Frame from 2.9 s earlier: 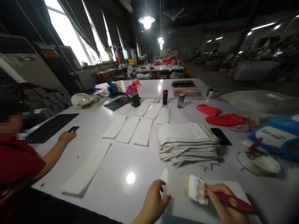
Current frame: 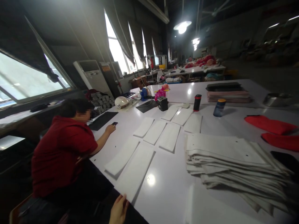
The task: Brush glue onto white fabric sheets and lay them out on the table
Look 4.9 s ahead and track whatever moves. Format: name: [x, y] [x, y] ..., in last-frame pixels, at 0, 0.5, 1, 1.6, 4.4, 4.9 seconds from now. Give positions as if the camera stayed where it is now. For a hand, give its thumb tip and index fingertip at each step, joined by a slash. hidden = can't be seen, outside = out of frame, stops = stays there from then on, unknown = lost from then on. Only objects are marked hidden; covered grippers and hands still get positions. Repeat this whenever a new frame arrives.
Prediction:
left hand: [125, 194]/[125, 194] [129, 185]/[126, 188] [194, 213]/[191, 208] [198, 217]/[190, 216] [192, 214]/[193, 210] [192, 215]/[191, 216]

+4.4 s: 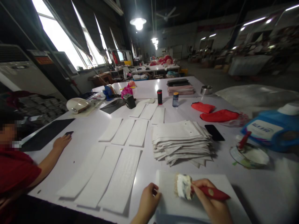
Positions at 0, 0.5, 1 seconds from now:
red-handled glue brush: [199, 189] [197, 185] [239, 204]
right hand: [198, 185]/[198, 189] [195, 182]/[196, 185] [232, 204]/[235, 207]

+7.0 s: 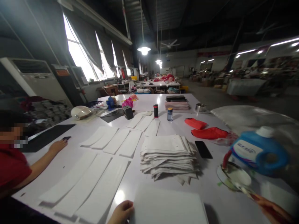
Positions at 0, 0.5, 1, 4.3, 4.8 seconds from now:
red-handled glue brush: hidden [161, 199] [210, 206] hidden [266, 197]

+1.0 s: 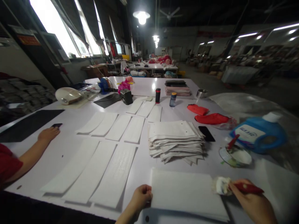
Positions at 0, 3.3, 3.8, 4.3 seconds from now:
red-handled glue brush: [236, 187] hidden [285, 175] [230, 187]

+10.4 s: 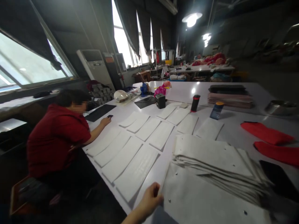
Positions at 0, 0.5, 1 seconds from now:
white fabric sheet: [138, 171] [138, 171] [160, 219]
off-white fabric panel with metal studs: [210, 199] outside outside
left hand: [162, 198]/[160, 192] [118, 199]/[125, 189] [110, 212]/[112, 214]

